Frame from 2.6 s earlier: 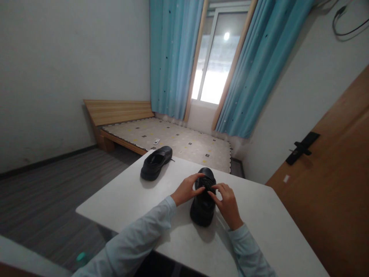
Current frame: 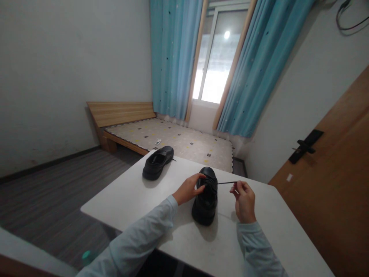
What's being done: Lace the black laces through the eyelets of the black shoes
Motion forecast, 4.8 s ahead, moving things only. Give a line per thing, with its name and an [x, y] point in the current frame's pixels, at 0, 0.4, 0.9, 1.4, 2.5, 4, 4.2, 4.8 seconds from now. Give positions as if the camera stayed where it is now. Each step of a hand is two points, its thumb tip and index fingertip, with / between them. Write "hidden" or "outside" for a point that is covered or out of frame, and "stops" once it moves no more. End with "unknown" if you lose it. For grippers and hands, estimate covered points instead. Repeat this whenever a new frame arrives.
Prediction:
black shoelace: [222, 183] [225, 184] [219, 194] [201, 175] [209, 182] stops
left hand: [204, 187]/[206, 178] [204, 187]/[205, 180] [201, 182]/[201, 182] [194, 173]/[194, 175] [211, 189]/[208, 181] [207, 185]/[207, 183] stops
right hand: [239, 181]/[237, 185] [247, 180]/[246, 184] [230, 182]/[229, 183] [213, 189]/[212, 182] [214, 189]/[210, 180] [213, 189]/[209, 181] [213, 189]/[208, 182] [211, 185]/[208, 186]

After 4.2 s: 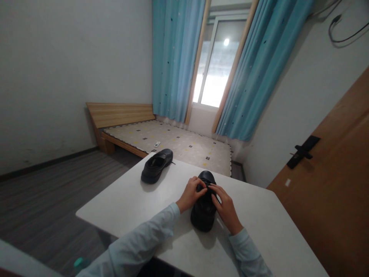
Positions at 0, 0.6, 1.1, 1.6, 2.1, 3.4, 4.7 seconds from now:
black shoelace: [208, 187] [208, 187] [208, 187] [209, 187] [216, 189] [214, 191] [212, 190]
left hand: [206, 189]/[206, 188] [206, 189]/[205, 189] [206, 190]/[206, 188] [205, 192]/[207, 189] [205, 193]/[206, 189] [209, 190]/[207, 190] [207, 194]/[210, 182]
right hand: [212, 194]/[208, 187] [210, 190]/[208, 191] [211, 190]/[209, 189] [212, 189]/[214, 189] [223, 184]/[225, 185] [218, 189]/[213, 188] [216, 190]/[212, 188]

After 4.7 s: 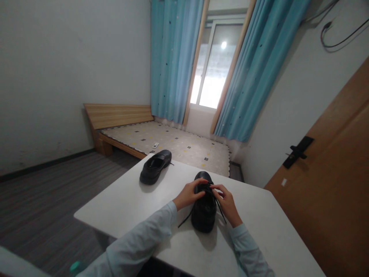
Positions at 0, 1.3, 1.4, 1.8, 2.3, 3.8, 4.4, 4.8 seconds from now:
right hand: [213, 190]/[210, 188] [211, 187]/[210, 188] [212, 185]/[211, 187] [211, 184]/[210, 187] [210, 185]/[213, 180] [214, 190]/[217, 192] [221, 189]/[222, 190] [220, 187]/[220, 177]

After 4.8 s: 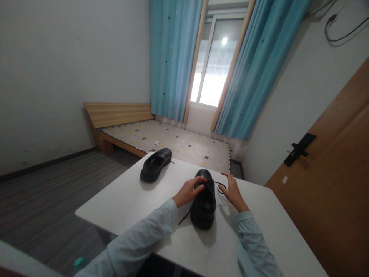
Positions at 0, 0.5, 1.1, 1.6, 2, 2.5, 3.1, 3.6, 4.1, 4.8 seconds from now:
black shoelace: [216, 183] [205, 184] [205, 185] [205, 185] [205, 184] [203, 184] [202, 185] [199, 188] [199, 187] [198, 183]
left hand: [203, 186]/[207, 181] [203, 184]/[203, 184] [203, 187]/[204, 185] [205, 185]/[204, 184] [204, 183]/[204, 184] [204, 188]/[205, 180] [203, 183]/[202, 182] [201, 185]/[199, 181] stops
right hand: [221, 184]/[221, 175] [206, 194]/[208, 177] stops

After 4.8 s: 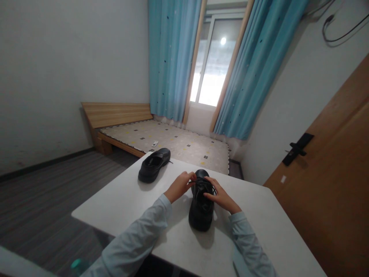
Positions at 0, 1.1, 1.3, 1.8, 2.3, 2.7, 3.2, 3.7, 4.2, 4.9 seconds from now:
black shoelace: [196, 183] [194, 177] [197, 179] [203, 184] [205, 184] [206, 184] [206, 184] [206, 184] [207, 184] [209, 184]
left hand: [195, 184]/[196, 181] [186, 173]/[188, 173] [191, 179]/[193, 179] [196, 181]/[199, 181] [199, 187]/[202, 182] [200, 189]/[203, 182] [201, 188]/[203, 182] [200, 189]/[203, 182] [200, 185]/[203, 182] [202, 195]/[202, 182]
right hand: [204, 194]/[204, 178] [204, 194]/[204, 178] [204, 194]/[204, 177] [212, 181]/[210, 182] [208, 184]/[209, 185] [209, 183]/[209, 185] [211, 182]/[209, 184] [208, 182]/[210, 183] [210, 184]/[212, 178] [215, 183]/[212, 183]

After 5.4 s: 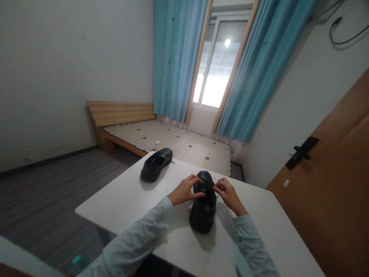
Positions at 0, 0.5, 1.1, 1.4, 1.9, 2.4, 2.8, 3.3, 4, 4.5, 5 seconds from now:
black shoelace: [212, 188] [206, 187] [205, 186] [205, 187] [209, 185] [211, 183] [214, 182] [218, 181] [205, 184] stops
left hand: [204, 194]/[203, 184] [197, 188]/[196, 188] [196, 190]/[196, 189] [195, 188]/[195, 187] [198, 191]/[199, 189] [199, 185]/[201, 183] [199, 187]/[205, 182] [199, 187]/[205, 183] [199, 185]/[200, 183] [201, 184]/[202, 184] [202, 184]/[202, 184]
right hand: [213, 186]/[214, 189] [213, 187]/[214, 189] [214, 187]/[214, 189] [213, 187]/[214, 189] [215, 185]/[215, 186] [222, 180]/[218, 181] [226, 178]/[222, 181] [225, 178]/[227, 183] [208, 194]/[210, 179] stops

